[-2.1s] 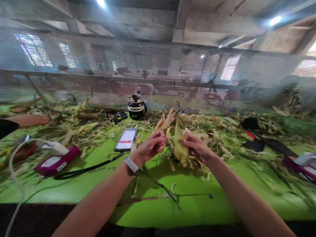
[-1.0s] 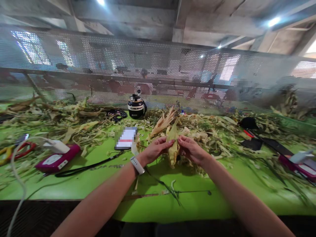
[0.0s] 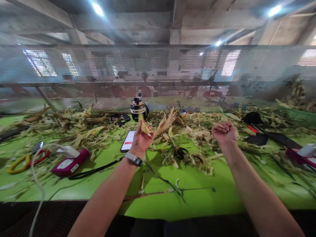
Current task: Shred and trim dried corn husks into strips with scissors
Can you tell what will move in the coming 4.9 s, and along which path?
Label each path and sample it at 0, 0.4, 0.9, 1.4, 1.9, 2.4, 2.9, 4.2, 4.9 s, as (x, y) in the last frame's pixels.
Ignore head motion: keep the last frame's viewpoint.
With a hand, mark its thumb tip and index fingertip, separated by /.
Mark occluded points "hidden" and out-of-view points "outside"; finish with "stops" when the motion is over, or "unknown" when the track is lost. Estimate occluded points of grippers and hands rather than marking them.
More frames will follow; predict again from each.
pale green corn husk: (144, 126) (163, 128) (185, 131) (175, 144) (165, 136) (155, 128) (145, 120) (163, 146) (168, 133)
black-handled scissors: (179, 153) (179, 153) (179, 153) (179, 153) (179, 153) (183, 144) (184, 145) (200, 115) (187, 129)
left hand: (142, 119)/(144, 123) (168, 133)/(168, 131) (171, 135)/(170, 131) (178, 141)/(180, 138) (170, 133)/(169, 132) (159, 126)/(154, 127) (144, 118)/(142, 119) (163, 150)/(164, 147) (158, 133)/(161, 132)
right hand: (226, 118)/(231, 127) (184, 135)/(182, 132) (186, 132)/(192, 137) (174, 142)/(174, 145) (197, 150)/(194, 149) (188, 151)/(185, 148) (193, 152)/(193, 151) (197, 129)/(194, 127) (179, 141)/(182, 136)

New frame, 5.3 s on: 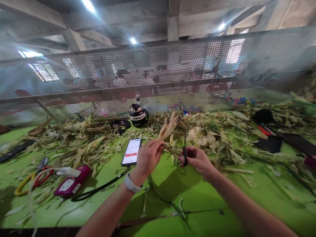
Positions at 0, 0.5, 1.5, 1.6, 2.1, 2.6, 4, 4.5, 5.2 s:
pale green corn husk: (169, 150) (166, 154) (185, 151) (188, 150) (166, 138) (167, 141) (163, 141) (170, 153) (162, 165)
black-handled scissors: (185, 152) (175, 163) (187, 153) (193, 148) (194, 153) (201, 159) stops
left hand: (162, 147)/(165, 142) (164, 147)/(162, 142) (186, 147)/(188, 140) (189, 148)/(191, 140) (166, 134)/(167, 134) (166, 140)/(168, 140) (167, 142)/(170, 144) (171, 153)/(171, 158) (172, 154)/(173, 159)
right hand: (180, 160)/(184, 154) (171, 173)/(176, 166) (183, 161)/(184, 155) (190, 156)/(190, 153) (200, 154)/(200, 155) (196, 121)/(193, 122) (205, 157)/(201, 157) (172, 150)/(177, 151) (214, 127)/(214, 127)

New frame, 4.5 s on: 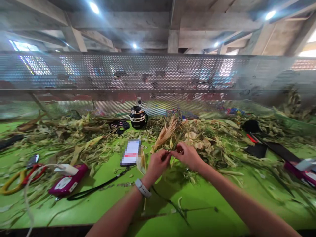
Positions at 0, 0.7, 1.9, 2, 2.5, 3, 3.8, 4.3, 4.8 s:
pale green corn husk: (170, 154) (163, 165) (163, 164) (163, 164) (163, 166) (160, 149) (152, 146) (160, 147) (172, 156)
black-handled scissors: (198, 161) (198, 161) (203, 155) (208, 150) (197, 153) (197, 144) (176, 158) (194, 146) (196, 152)
left hand: (172, 153)/(171, 159) (174, 154)/(173, 160) (171, 153)/(170, 157) (171, 153)/(170, 157) (172, 155)/(171, 159) (162, 146)/(162, 148) (158, 144)/(156, 145) (162, 145)/(161, 146) (172, 153)/(171, 156)
right hand: (173, 151)/(177, 152) (210, 132)/(210, 133) (213, 151)/(207, 152) (218, 146)/(212, 146) (192, 156)/(197, 160) (192, 147)/(197, 152) (175, 155)/(174, 168) (190, 149)/(194, 151) (200, 151)/(202, 152)

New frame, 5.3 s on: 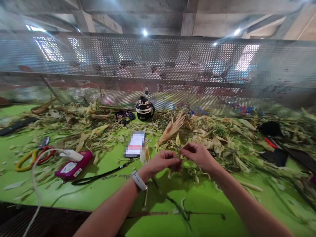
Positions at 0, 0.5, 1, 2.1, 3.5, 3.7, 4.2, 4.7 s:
pale green corn husk: (177, 162) (174, 146) (174, 150) (171, 143) (171, 145) (171, 146) (171, 144) (170, 143)
left hand: (182, 161)/(180, 165) (174, 146)/(173, 147) (178, 151)/(174, 156) (179, 152)/(172, 159) (180, 156)/(180, 159) (179, 156)/(178, 159) (180, 157)/(177, 160) (179, 153)/(178, 160)
right hand: (178, 152)/(183, 155) (180, 156)/(183, 161) (177, 157)/(178, 159) (178, 161)/(177, 161) (181, 155)/(180, 152) (181, 157)/(180, 153) (180, 160)/(179, 160) (178, 155)/(181, 157)

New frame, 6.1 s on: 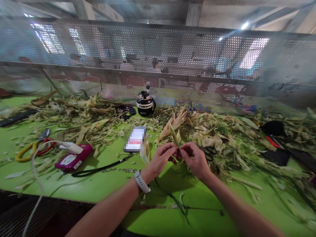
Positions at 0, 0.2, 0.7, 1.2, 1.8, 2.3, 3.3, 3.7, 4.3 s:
pale green corn husk: (174, 137) (174, 138) (174, 139) (173, 143) (172, 143) (171, 144) (175, 139) (176, 138) (177, 137)
left hand: (180, 149)/(179, 152) (180, 150)/(180, 152) (178, 150)/(176, 151) (178, 149)/(176, 152) (181, 152)/(178, 154) (183, 154)/(178, 151) (179, 153)/(176, 151) (176, 152)/(175, 148) (178, 150)/(177, 148)

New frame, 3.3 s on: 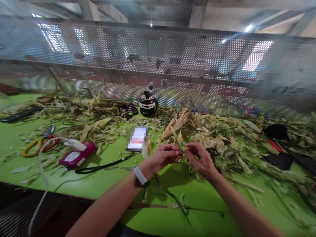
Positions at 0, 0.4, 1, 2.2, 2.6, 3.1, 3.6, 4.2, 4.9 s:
pale green corn husk: (177, 140) (178, 138) (180, 137) (192, 146) (194, 146) (195, 145) (193, 147) (193, 148) (181, 140)
left hand: (181, 154)/(178, 151) (178, 152)/(177, 149) (180, 151)/(179, 148) (187, 155)/(186, 153) (185, 153)/(184, 153) (186, 153)/(185, 152) (186, 154)/(180, 157) (187, 155)/(180, 158) (181, 149)/(178, 152)
right hand: (186, 153)/(184, 148) (186, 155)/(182, 154) (185, 153)/(182, 151) (186, 149)/(187, 152) (188, 147)/(189, 148) (189, 146)/(190, 147) (186, 149)/(187, 150) (189, 150)/(185, 153) (185, 153)/(186, 148)

